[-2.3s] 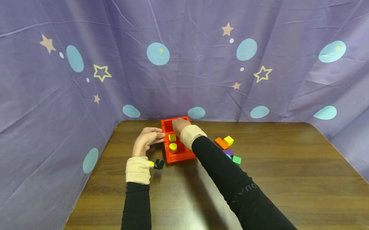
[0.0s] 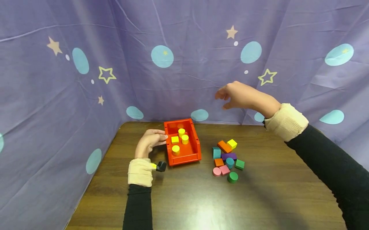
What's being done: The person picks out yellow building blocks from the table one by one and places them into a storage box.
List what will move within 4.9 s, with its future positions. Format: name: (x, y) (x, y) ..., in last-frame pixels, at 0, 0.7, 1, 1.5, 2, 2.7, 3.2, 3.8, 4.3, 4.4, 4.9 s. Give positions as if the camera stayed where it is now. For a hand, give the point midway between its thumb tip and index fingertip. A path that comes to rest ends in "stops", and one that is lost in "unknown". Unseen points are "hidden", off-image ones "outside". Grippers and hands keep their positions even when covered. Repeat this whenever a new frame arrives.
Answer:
right hand: (216, 105) (227, 123) (229, 129) (230, 138) (228, 142) (227, 146) stops

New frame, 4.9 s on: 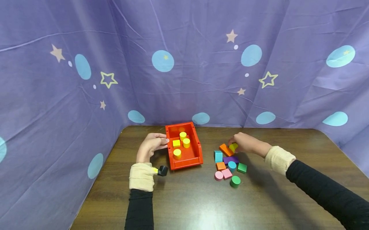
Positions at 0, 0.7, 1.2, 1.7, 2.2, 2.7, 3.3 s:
yellow arch block: (234, 147) (234, 147) (238, 138) (243, 118) (235, 101) (217, 96) (197, 93)
right hand: (228, 150) (228, 149) (234, 140) (237, 121) (230, 104) (212, 98) (194, 95)

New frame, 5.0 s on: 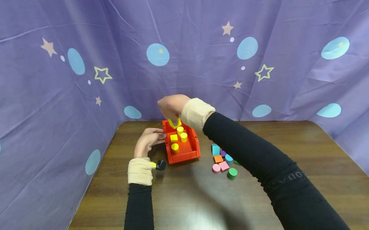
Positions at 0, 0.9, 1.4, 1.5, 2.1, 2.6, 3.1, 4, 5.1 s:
yellow arch block: (175, 123) (179, 133) (183, 138) (183, 138) (184, 142) (184, 146) (185, 148) (184, 147) hidden
right hand: (170, 123) (174, 132) (177, 137) (177, 137) (178, 141) (177, 143) (178, 145) (178, 144) (173, 141)

